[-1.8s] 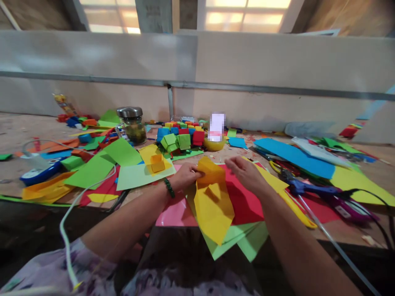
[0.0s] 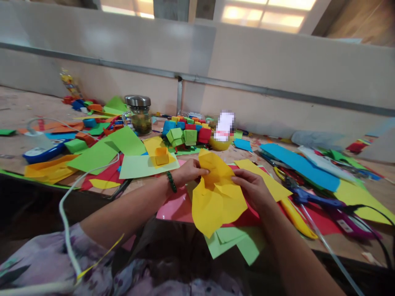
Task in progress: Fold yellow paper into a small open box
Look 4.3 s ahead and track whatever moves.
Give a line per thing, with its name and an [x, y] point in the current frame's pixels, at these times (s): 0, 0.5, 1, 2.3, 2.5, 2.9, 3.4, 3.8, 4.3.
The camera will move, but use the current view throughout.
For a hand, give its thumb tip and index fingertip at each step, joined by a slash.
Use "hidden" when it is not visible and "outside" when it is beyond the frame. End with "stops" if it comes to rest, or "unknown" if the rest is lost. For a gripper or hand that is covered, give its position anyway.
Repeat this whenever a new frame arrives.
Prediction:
creased yellow paper: [217, 194] [220, 189] [227, 192] [204, 199] [204, 194] [200, 198] [204, 200] [204, 200] [206, 190]
left hand: [211, 173]/[212, 173] [216, 171]/[219, 166] [214, 184]/[227, 172] [209, 169]/[206, 169] [210, 167]/[206, 167] [208, 172]/[206, 170] [206, 176]/[204, 175] [207, 178]/[208, 173] [208, 182]/[212, 175]
right hand: [231, 179]/[231, 175] [236, 177]/[233, 174] [253, 184]/[256, 187] [232, 189]/[221, 182] [224, 201]/[219, 190] [237, 208]/[233, 197] [230, 191]/[227, 181] [230, 191]/[221, 191] [226, 187]/[227, 185]

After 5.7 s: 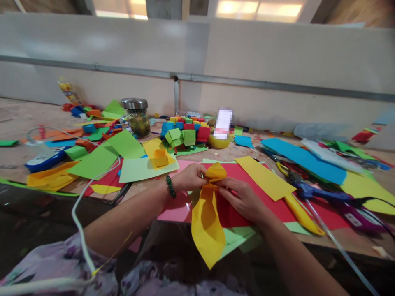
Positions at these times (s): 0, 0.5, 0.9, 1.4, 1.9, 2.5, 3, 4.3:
creased yellow paper: [209, 214] [216, 213] [217, 213] [216, 213] [214, 209] [215, 180] [215, 191] [219, 197]
left hand: [208, 185]/[216, 185] [211, 179]/[216, 181] [212, 184]/[218, 180] [209, 184]/[212, 183] [205, 179]/[210, 180] [207, 169]/[214, 158] [210, 171]/[218, 163] [211, 170]/[207, 177]
right hand: [220, 188]/[211, 186] [223, 172]/[219, 178] unknown

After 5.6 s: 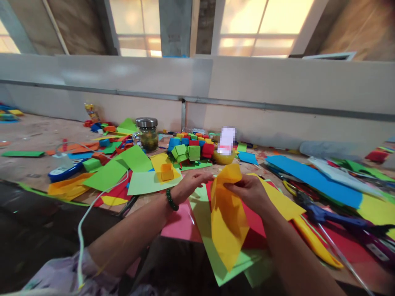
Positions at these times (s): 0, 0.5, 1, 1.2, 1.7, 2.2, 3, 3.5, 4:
creased yellow paper: [227, 214] [212, 224] [213, 227] [215, 203] [219, 204] [222, 214] [220, 225] stops
left hand: [213, 176]/[218, 183] [213, 195]/[215, 195] [214, 192]/[216, 193] [211, 185]/[218, 182] [214, 192]/[221, 182] [212, 183]/[218, 180] [211, 193]/[214, 196] [207, 191]/[216, 195] [206, 193]/[214, 188]
right hand: [226, 185]/[224, 186] [215, 195]/[212, 195] [238, 169]/[235, 170] [260, 160]/[244, 167] [236, 174]/[226, 176] [234, 179]/[230, 182] [216, 191]/[213, 188] [218, 187]/[217, 191] [214, 190]/[215, 193]

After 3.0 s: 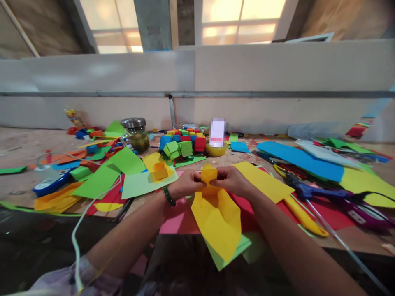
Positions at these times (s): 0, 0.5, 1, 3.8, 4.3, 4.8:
creased yellow paper: [217, 214] [216, 216] [217, 215] [212, 157] [205, 155] [207, 157]
left hand: [205, 186]/[209, 188] [202, 184]/[210, 187] [201, 186]/[208, 180] [209, 175]/[210, 167] [214, 183]/[212, 171] [207, 172]/[206, 166]
right hand: [210, 183]/[207, 180] [211, 179]/[211, 182] [208, 182]/[210, 184] [206, 165]/[205, 161] [207, 161]/[206, 160] [201, 159]/[201, 160]

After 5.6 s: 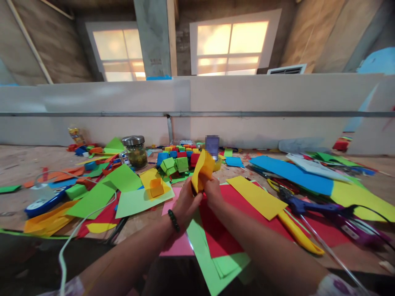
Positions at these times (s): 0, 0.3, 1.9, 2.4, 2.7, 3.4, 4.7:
creased yellow paper: [203, 170] [194, 167] [205, 207] [213, 207] [210, 204] [206, 204] [206, 210]
left hand: [202, 192]/[201, 182] [200, 186]/[198, 182] [196, 196]/[200, 191] [193, 201]/[198, 204] [193, 202]/[194, 205] [191, 196]/[191, 203] [199, 203]/[200, 200]
right hand: [197, 173]/[195, 175] [196, 178]/[194, 176] [208, 199]/[200, 204] [216, 202]/[211, 204] [218, 200]/[217, 200] [208, 202]/[206, 201] [216, 200]/[210, 203]

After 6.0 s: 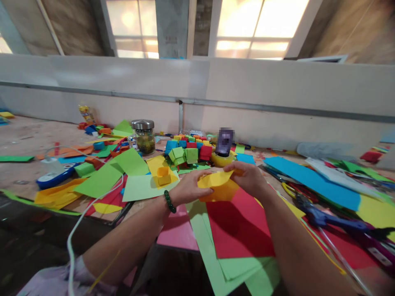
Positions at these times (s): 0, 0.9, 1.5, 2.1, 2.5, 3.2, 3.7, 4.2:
creased yellow paper: [218, 185] [218, 199] [217, 201] [226, 208] [227, 214] [221, 208] [227, 211] [221, 216]
left hand: [212, 191]/[215, 176] [201, 189]/[210, 192] [211, 187]/[215, 194] [211, 193]/[211, 195] [215, 197]/[216, 201] [209, 196]/[220, 186] [208, 194]/[209, 198] [212, 198]/[218, 198]
right hand: [232, 175]/[225, 171] [224, 190]/[220, 190] [223, 196]/[215, 197] [220, 196]/[231, 202] [219, 199]/[225, 202] [217, 197]/[221, 200] [216, 196]/[219, 199] [219, 204]/[218, 199]

